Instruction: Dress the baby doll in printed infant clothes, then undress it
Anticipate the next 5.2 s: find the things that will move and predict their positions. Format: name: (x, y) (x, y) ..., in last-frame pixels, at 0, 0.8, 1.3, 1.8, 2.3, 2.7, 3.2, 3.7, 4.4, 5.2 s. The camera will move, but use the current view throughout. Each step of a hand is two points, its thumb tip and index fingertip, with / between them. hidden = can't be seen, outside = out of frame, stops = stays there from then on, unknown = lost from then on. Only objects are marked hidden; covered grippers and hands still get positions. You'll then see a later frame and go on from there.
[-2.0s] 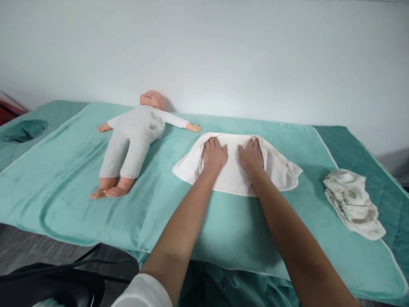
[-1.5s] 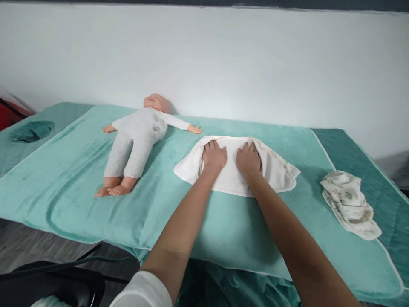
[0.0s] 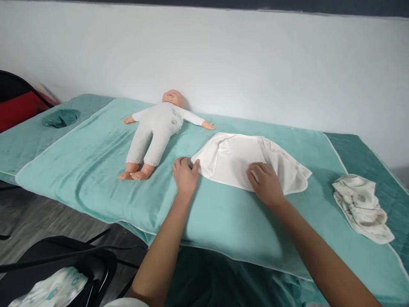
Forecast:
printed long-sleeved baby shirt: (247, 162) (256, 162) (257, 162) (254, 162) (255, 162) (258, 164) (258, 164) (256, 163) stops
left hand: (198, 162)/(192, 159) (243, 181)/(248, 178) (199, 154)/(204, 147) (202, 146)/(208, 138) (223, 157)/(223, 149) (244, 186)/(239, 173) (245, 179)/(241, 178) (201, 179)/(198, 171) (222, 180)/(222, 181) (236, 184)/(233, 187)
right hand: (249, 172)/(247, 171) (233, 154)/(229, 144) (224, 153)/(226, 142) (227, 146)/(228, 145) (232, 144)/(233, 146) (239, 141)/(240, 139) (241, 141)/(241, 141) (223, 142)/(222, 135) (221, 144)/(218, 140) (249, 181)/(242, 170)

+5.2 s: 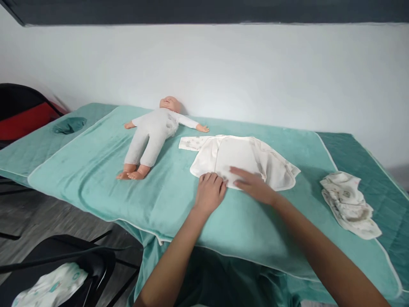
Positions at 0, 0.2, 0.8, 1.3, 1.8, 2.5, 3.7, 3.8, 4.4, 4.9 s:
baby doll with white body: (157, 126) (157, 126) (157, 126) (157, 126) (157, 126) (157, 126) (157, 126) (157, 126) (157, 126) (170, 123)
left hand: (225, 182)/(222, 186) (224, 182)/(222, 185) (223, 180)/(221, 183) (221, 182)/(219, 185) (207, 177)/(210, 177) (187, 161)/(187, 155) (173, 178)/(179, 173) (155, 170)/(160, 163) (138, 128)/(147, 135) (153, 124)/(162, 129)
right hand: (237, 179)/(231, 169) (263, 158)/(263, 149) (264, 153)/(262, 144) (255, 170)/(258, 159) (249, 203)/(253, 187) (209, 144)/(218, 137) (205, 204)/(208, 185) (199, 189)/(202, 173) (167, 107)/(183, 109) (173, 102)/(184, 107)

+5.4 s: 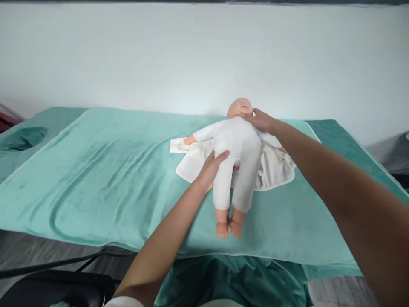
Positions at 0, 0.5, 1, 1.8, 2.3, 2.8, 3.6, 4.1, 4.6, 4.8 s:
baby doll with white body: (237, 142) (240, 147) (239, 150) (245, 152) (246, 153) (244, 151) (246, 147) (243, 146) (237, 148) (238, 149)
printed long-sleeved baby shirt: (240, 165) (240, 165) (232, 164) (224, 165) (224, 166) (226, 166) (239, 162) (244, 160) stops
left hand: (230, 151)/(229, 149) (224, 147)/(226, 154) (213, 152)/(215, 152) (193, 147)/(192, 145) (192, 143)/(192, 147) (204, 146)/(206, 148) (202, 144)/(201, 145) (224, 128)/(222, 133) (247, 145)/(245, 150) (235, 129)/(236, 133)
right hand: (240, 115)/(248, 113) (237, 120)/(244, 109) (202, 144)/(204, 137) (206, 143)/(208, 140) (209, 144)/(214, 142) (206, 144)/(212, 143) (261, 137)/(262, 133) (255, 140)/(256, 133) (247, 144)/(248, 135) (247, 144)/(248, 136)

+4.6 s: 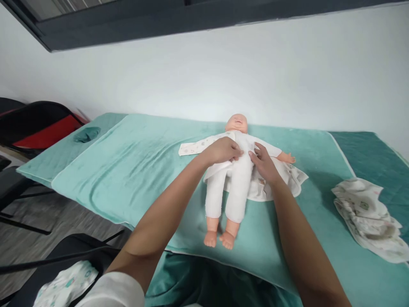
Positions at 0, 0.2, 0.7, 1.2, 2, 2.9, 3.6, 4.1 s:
baby doll with white body: (234, 155) (235, 156) (233, 157) (230, 157) stops
printed long-sleeved baby shirt: (244, 168) (242, 166) (245, 165) (248, 167) (248, 161) (235, 158) stops
left hand: (243, 152)/(240, 158) (233, 137)/(235, 141) (254, 141)/(256, 139) (261, 142)/(267, 139) (254, 143)/(258, 145) unknown
right hand: (249, 152)/(254, 144) (249, 152)/(254, 144) (284, 147)/(285, 145) (309, 159)/(307, 153) (325, 142)/(321, 152) (249, 164)/(243, 150) (242, 168)/(236, 160) (252, 187)/(254, 179)

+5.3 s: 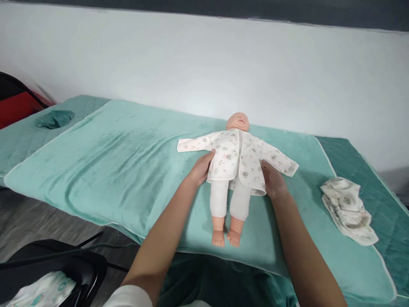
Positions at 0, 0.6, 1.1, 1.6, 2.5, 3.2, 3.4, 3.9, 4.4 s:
baby doll with white body: (235, 156) (236, 146) stops
printed long-sleeved baby shirt: (237, 157) (238, 149) (238, 149) (237, 150) (238, 150) (239, 147) (237, 145) (234, 153) (234, 153)
left hand: (217, 150)/(222, 154) (221, 140)/(228, 142) (188, 138)/(193, 135) (178, 140)/(177, 136) (212, 172)/(213, 171) (222, 168)/(223, 163) (210, 154)/(209, 161) (201, 160)/(193, 152) (209, 167)/(210, 152)
right hand: (261, 160)/(253, 158) (255, 149)/(251, 148) (277, 150)/(275, 150) (299, 159)/(306, 152) (256, 182)/(259, 173) (248, 175)/(246, 170) (264, 165)/(261, 167) (265, 171)/(274, 164) (261, 180)/(262, 164)

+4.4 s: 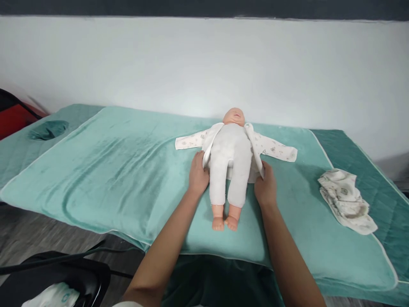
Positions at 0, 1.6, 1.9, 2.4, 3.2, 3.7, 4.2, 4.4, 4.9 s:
printed baby pants: (345, 200) hidden (243, 242) (241, 253) (220, 269) (210, 253) (218, 230) (223, 229) (225, 227)
left hand: (206, 168)/(206, 153) (225, 185)/(230, 176) (249, 228)/(247, 180) (242, 238)/(229, 212) (238, 249)/(224, 219) (223, 184)/(231, 177) (222, 179)/(231, 163) (223, 176)/(243, 173) (235, 209)/(237, 186)

